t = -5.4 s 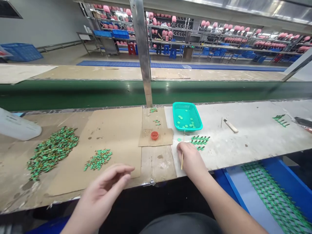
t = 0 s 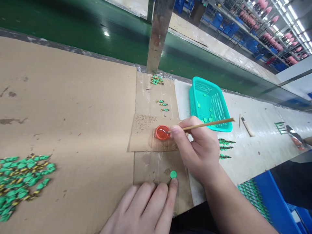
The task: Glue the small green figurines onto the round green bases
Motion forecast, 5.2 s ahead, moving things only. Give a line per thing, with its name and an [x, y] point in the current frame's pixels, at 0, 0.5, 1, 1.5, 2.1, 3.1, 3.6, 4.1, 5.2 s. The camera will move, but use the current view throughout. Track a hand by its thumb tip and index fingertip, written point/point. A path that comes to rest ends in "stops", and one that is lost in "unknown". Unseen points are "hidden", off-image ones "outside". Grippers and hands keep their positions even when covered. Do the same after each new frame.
wooden glue applicator stick: [201, 125] [246, 200] [229, 211] [229, 209] [240, 204] [232, 197] [240, 201] [234, 196] [231, 189]
right hand: [173, 127]/[175, 139] [197, 173]/[194, 179] [199, 190]/[194, 191] [196, 186]/[191, 188] [200, 183]/[199, 186] [190, 181]/[192, 192] [195, 184]/[199, 191] [191, 182]/[196, 190] [194, 178]/[196, 187]

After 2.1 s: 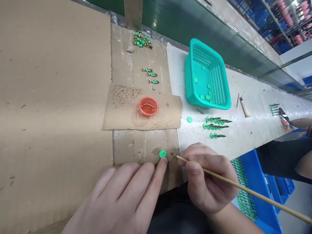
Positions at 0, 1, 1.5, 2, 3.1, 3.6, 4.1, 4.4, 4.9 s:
wooden glue applicator stick: [234, 184] [224, 177] [233, 181] [226, 175] [224, 168] [210, 198] [195, 174] [214, 171] [220, 152]
round green base: [163, 154] [163, 154] [163, 154] [163, 154] [163, 154] [163, 154] [170, 158] stops
left hand: [146, 188]/[163, 163] [147, 187]/[163, 162] [145, 189]/[163, 161] [144, 187]/[164, 160] [145, 187]/[164, 163] [143, 187]/[162, 162] [151, 183]/[169, 167] [147, 190]/[159, 182] [182, 180]/[154, 171]
right hand: [190, 163]/[188, 167] [179, 161]/[180, 173] [184, 164]/[187, 171] [180, 162]/[184, 171] [183, 158]/[185, 167] [190, 158]/[180, 151] [181, 165]/[180, 169] [208, 171]/[206, 153] [211, 157]/[218, 139]

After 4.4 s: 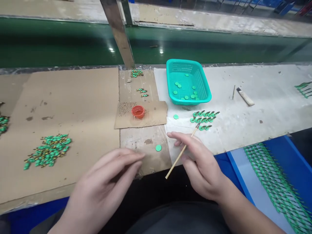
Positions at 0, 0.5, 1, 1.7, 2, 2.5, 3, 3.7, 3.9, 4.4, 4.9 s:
wooden glue applicator stick: [183, 150] [188, 136] [177, 144] [199, 126] [199, 129] [197, 133] [199, 134] [177, 128] [178, 129] [179, 128] [175, 130]
small green figurine: hidden [148, 156] [159, 158] [156, 148] [158, 147] stops
left hand: [135, 164]/[143, 160] [151, 153]/[141, 153] [151, 160]/[151, 159] [150, 150]/[155, 151] [153, 148]/[157, 148] [155, 149]/[158, 150] stops
right hand: [184, 153]/[170, 135] [182, 141]/[183, 125] [156, 159]/[165, 165] [194, 132]/[184, 134] [192, 135]/[182, 136] [188, 140]/[181, 140] [188, 144]/[183, 145] [169, 141]/[171, 147] [168, 141]/[170, 148] [166, 141]/[174, 146] [164, 143]/[170, 149]

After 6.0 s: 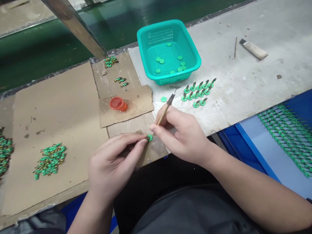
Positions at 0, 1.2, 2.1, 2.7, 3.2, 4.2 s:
wooden glue applicator stick: [164, 112] [175, 110] [173, 107] [173, 108] [171, 110] [158, 114]
round green base: [150, 138] [150, 138] [145, 143] [142, 148] [138, 152] [123, 149]
small green figurine: [148, 138] [147, 139] [140, 144] [137, 148] [132, 150] [115, 152]
left hand: [142, 141]/[146, 140] [143, 141]/[145, 141] [135, 144]/[139, 146] [134, 149]/[133, 148] [130, 149]/[128, 152] [109, 160]/[112, 161]
right hand: [150, 126]/[160, 135] [154, 121]/[163, 125] [154, 123]/[161, 124] [155, 124]/[160, 127] [155, 125]/[160, 126] [143, 129]/[159, 132]

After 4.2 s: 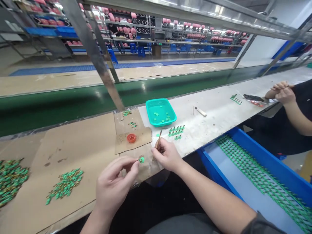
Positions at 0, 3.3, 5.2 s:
wooden glue applicator stick: [158, 142] [151, 160] [142, 131]
round green base: [142, 159] [173, 141] [173, 141]
small green figurine: [140, 159] [175, 140] [175, 140]
left hand: [138, 163]/[137, 165] [88, 169]/[85, 169] unknown
right hand: [151, 150]/[159, 153] [144, 160]/[143, 164] [131, 137]/[134, 141]

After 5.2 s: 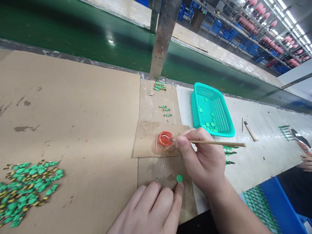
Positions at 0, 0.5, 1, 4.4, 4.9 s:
wooden glue applicator stick: [209, 142] [242, 175] [231, 225] [232, 218] [230, 216]
right hand: [177, 139]/[182, 149] [199, 160]/[200, 168] [208, 202]/[199, 200] [203, 197]/[198, 193] [199, 195]/[198, 193]

